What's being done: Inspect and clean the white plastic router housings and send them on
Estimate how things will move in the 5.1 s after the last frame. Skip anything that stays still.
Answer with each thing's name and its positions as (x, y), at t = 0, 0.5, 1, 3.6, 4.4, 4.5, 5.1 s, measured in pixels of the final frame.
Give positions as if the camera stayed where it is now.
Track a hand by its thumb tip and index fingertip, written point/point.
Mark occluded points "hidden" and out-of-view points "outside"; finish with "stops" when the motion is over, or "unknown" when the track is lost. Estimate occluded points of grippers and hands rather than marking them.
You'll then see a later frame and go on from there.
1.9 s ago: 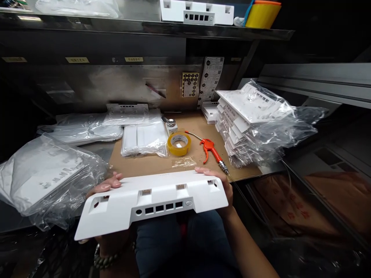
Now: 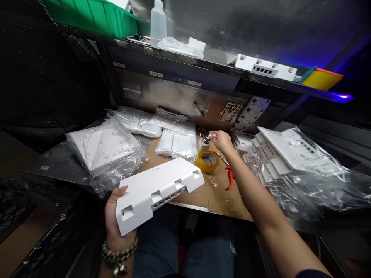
white plastic router housing: (158, 191) (156, 190) (156, 188) hidden (170, 190) (170, 190) (170, 187)
small white wipe: (210, 137) (206, 139) (205, 155) (221, 193) (177, 200) (166, 213) (155, 220)
left hand: (128, 189)/(133, 174) (126, 190)/(131, 180) (122, 195)/(128, 170) unknown
right hand: (213, 136)/(211, 133) (209, 138)/(206, 139) (207, 152)/(205, 152) (220, 197)/(221, 192) (180, 205)/(177, 203) (173, 216)/(170, 212) (159, 230)/(154, 226)

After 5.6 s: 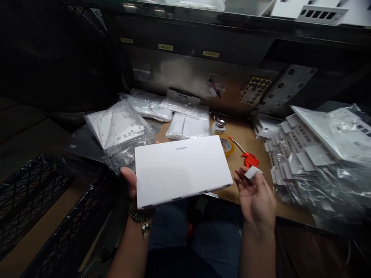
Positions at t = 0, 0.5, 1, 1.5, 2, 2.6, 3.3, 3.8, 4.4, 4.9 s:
white plastic router housing: (181, 170) (191, 178) (191, 173) (209, 175) (211, 175) (204, 170) (196, 159) (189, 155) (180, 163) (179, 168)
small white wipe: (252, 172) (243, 172) (257, 169) (258, 171) (262, 172) (274, 166) (204, 195) (190, 192) (241, 167) (236, 172)
left hand: (121, 162)/(156, 147) (131, 166)/(164, 153) (170, 168)/(166, 160) (182, 180)/(177, 165) (157, 153)/(166, 148) (177, 163)/(183, 161) (179, 153)/(184, 146) (179, 147)/(183, 139) (159, 159)/(161, 146) (154, 167)/(158, 150)
right hand: (257, 170)/(249, 168) (242, 171)/(231, 168) (262, 173)/(257, 169) (265, 171)/(252, 170) (269, 171)/(255, 171) (284, 169)/(273, 163) (208, 197)/(208, 193) (192, 198)/(188, 194) (246, 171)/(244, 168) (241, 174)/(239, 172)

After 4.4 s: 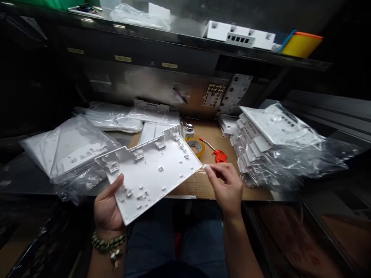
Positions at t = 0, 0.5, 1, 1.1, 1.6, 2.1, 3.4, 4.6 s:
white plastic router housing: (152, 175) (151, 179) (157, 198) (159, 197) (172, 193) (156, 179) (150, 186) (128, 195)
small white wipe: (206, 167) (203, 171) (206, 148) (204, 150) (208, 147) (146, 174) hidden hidden
orange air blow gun: (220, 157) (220, 157) (220, 157) (220, 157) (220, 157) (220, 157) (220, 157) (218, 203)
left hand: (124, 176)/(129, 161) (122, 185)/(125, 165) (128, 207)/(119, 178) (129, 206)/(124, 177) (143, 193)/(139, 168) (159, 189)/(145, 167) (103, 175)/(134, 160) (79, 197)/(108, 170)
right hand: (209, 169)/(208, 167) (207, 172)/(205, 171) (209, 150)/(205, 148) (208, 150)/(205, 147) (209, 147)/(209, 146) (155, 183)/(149, 178) (191, 146)/(193, 145) (226, 198)/(214, 197)

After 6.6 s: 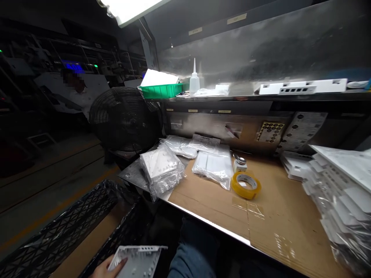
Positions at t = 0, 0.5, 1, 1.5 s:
white plastic router housing: hidden hidden (184, 224) (247, 225)
orange air blow gun: hidden hidden (282, 189) (285, 196)

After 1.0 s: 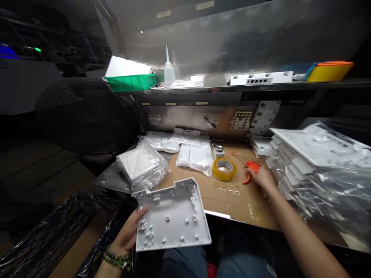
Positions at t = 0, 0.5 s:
white plastic router housing: (172, 217) (227, 203)
left hand: (150, 206)/(154, 202) (199, 168)/(202, 175)
right hand: (248, 161)/(252, 161) (258, 206)/(246, 203)

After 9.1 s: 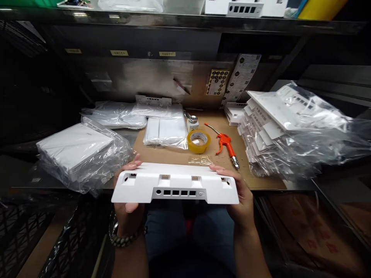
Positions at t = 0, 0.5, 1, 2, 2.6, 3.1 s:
white plastic router housing: (175, 185) (189, 184) (186, 181) (183, 181) (184, 179) (179, 178)
left hand: (132, 209)/(135, 167) (150, 207)/(145, 167) (144, 191)/(150, 164) (119, 174)/(146, 155) (127, 170)/(152, 155) (147, 169)/(153, 167)
right hand: (216, 186)/(218, 174) (222, 184)/(225, 172) (224, 184)/(222, 169) (236, 189)/(225, 181) (233, 186)/(223, 179) (224, 188)/(216, 181)

